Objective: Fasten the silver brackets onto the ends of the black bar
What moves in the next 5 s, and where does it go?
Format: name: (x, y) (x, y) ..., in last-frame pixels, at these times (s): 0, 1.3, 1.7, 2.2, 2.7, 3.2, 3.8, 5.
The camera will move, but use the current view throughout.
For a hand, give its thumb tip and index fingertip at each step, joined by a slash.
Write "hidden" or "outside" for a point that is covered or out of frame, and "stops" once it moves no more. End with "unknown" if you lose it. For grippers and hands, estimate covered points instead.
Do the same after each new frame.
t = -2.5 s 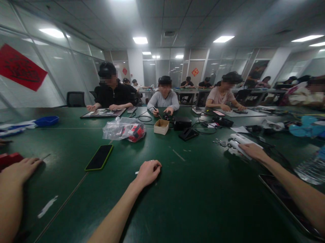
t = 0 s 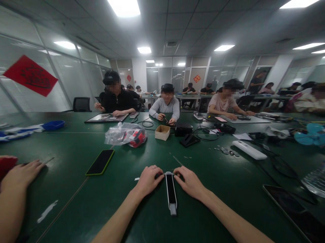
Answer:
right hand: (174, 175)/(173, 175) (210, 146)/(216, 144) (210, 148)/(211, 145) (201, 161)/(198, 155) (205, 162)/(205, 154) (214, 148)/(218, 144) (193, 160)/(194, 153) (203, 168)/(196, 166)

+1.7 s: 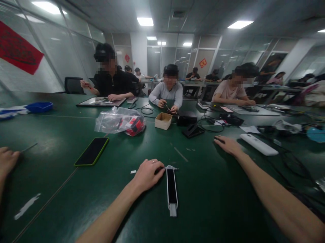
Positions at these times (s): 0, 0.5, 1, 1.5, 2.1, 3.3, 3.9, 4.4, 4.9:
silver bracket plate: (199, 169) (199, 169) (199, 169) (199, 169) (199, 169) (199, 169) (199, 169) (198, 171) (205, 163)
right hand: (215, 140)/(216, 137) (205, 154)/(202, 148) (211, 156)/(211, 147) (219, 140)/(223, 136) (196, 153)/(197, 144) (208, 163)/(200, 160) (207, 167)/(201, 166) (201, 173)/(200, 173) (209, 163)/(209, 166)

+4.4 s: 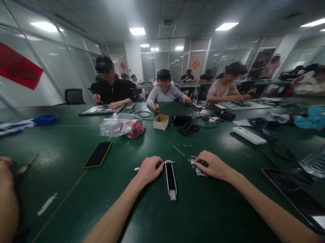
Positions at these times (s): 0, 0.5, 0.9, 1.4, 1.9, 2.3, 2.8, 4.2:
silver bracket plate: (194, 163) (200, 155) (206, 157) hidden hidden hidden hidden (208, 157)
right hand: (197, 164)/(196, 165) (203, 155)/(203, 158) (206, 156)/(209, 160) (205, 162)/(202, 162) (202, 162)/(204, 165) (202, 163)/(204, 165) (202, 162)/(204, 164) (177, 158)/(175, 161)

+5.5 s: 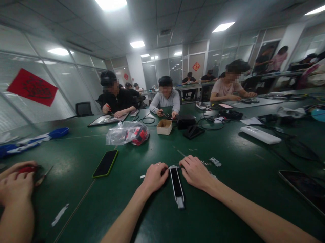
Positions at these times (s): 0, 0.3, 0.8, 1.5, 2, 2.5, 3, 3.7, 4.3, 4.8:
right hand: (183, 167)/(181, 167) (181, 168)/(180, 167) (180, 168)/(179, 167) (180, 169)/(178, 168) (179, 168)/(178, 167) (179, 168)/(178, 168) (181, 167)/(179, 163) (210, 161)/(208, 162) (207, 162)/(208, 164) (208, 162)/(210, 164)

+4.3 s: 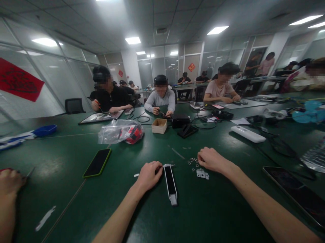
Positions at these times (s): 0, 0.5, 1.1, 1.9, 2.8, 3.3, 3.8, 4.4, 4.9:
right hand: (199, 160)/(200, 162) (200, 160)/(202, 162) (200, 160)/(202, 163) (198, 158)/(202, 161) (176, 163)/(175, 165) (176, 163)/(174, 165) (176, 165)/(175, 165) (175, 167)/(174, 166) (174, 167)/(173, 166)

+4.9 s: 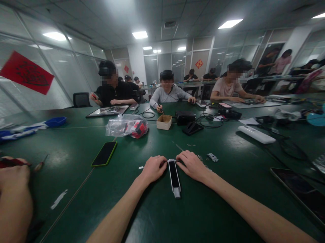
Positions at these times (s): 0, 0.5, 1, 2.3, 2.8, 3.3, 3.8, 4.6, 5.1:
left hand: (166, 163)/(167, 164) (166, 163)/(167, 163) (166, 163)/(167, 163) (166, 163)/(167, 163) (166, 162)/(167, 163) (166, 163)/(167, 163) (166, 162)/(166, 160) (173, 164)/(175, 163) (171, 163)/(174, 163)
right hand: (178, 162)/(177, 161) (177, 162)/(176, 161) (178, 162)/(176, 161) (206, 150)/(203, 152) (209, 157)/(208, 160) (205, 156)/(208, 159) (193, 154)/(194, 157) (176, 163)/(174, 165) (176, 161)/(175, 165)

